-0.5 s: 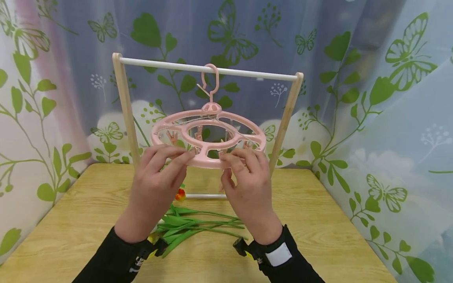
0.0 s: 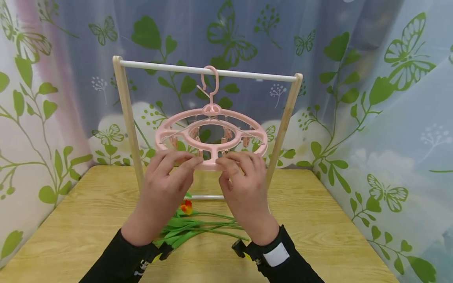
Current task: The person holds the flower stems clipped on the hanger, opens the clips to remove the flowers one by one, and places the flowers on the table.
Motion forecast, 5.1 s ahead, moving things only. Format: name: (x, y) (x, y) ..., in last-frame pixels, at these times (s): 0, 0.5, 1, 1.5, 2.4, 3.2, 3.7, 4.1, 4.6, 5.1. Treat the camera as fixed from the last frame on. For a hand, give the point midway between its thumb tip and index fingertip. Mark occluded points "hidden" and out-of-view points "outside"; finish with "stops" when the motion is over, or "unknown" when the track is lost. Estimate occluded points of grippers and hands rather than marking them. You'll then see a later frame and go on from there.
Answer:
pink round clip hanger: (212, 136) (210, 136) (211, 136) (211, 137) (210, 138) (207, 137) (205, 136) (206, 136) (200, 137) (214, 133)
orange-yellow tulip with green stem: (184, 200) (184, 200) (184, 200) (184, 200) (184, 200) (184, 200) (184, 200) (184, 200) (225, 198) (216, 190)
left hand: (198, 162) (192, 159) (194, 159) (193, 158) (187, 155) (177, 156) (174, 163) (200, 178) (219, 191) (217, 189)
right hand: (223, 163) (226, 160) (229, 160) (226, 161) (227, 159) (229, 158) (225, 158) (222, 160) (219, 163) (240, 154)

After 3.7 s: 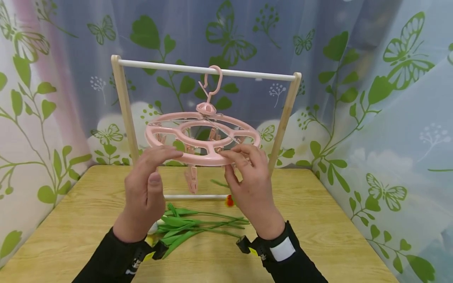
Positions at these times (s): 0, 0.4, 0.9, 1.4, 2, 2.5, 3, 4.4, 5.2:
pink round clip hanger: (204, 135) (204, 135) (198, 136) (213, 132) (214, 134) (214, 134) (214, 134) (218, 135) (212, 133)
orange-yellow tulip with green stem: (222, 186) (222, 186) (221, 196) (212, 189) (201, 184) (207, 189) (209, 193) (207, 202) (203, 202)
left hand: (173, 162) (199, 177) (218, 190) (216, 188) (202, 184) (207, 189) (208, 193) (208, 203) (203, 203)
right hand: (224, 158) (221, 159) (218, 162) (238, 153) (280, 158) (222, 170) (217, 176) (221, 175) (214, 183)

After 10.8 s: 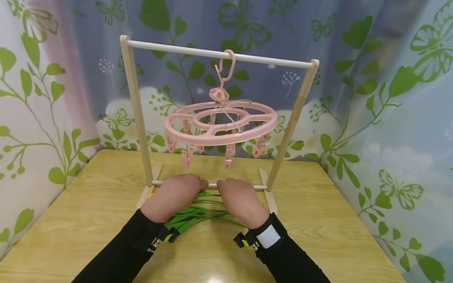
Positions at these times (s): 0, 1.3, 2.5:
orange-yellow tulip with green stem: (205, 194) (204, 203) hidden
right hand: (222, 191) (217, 201) unknown

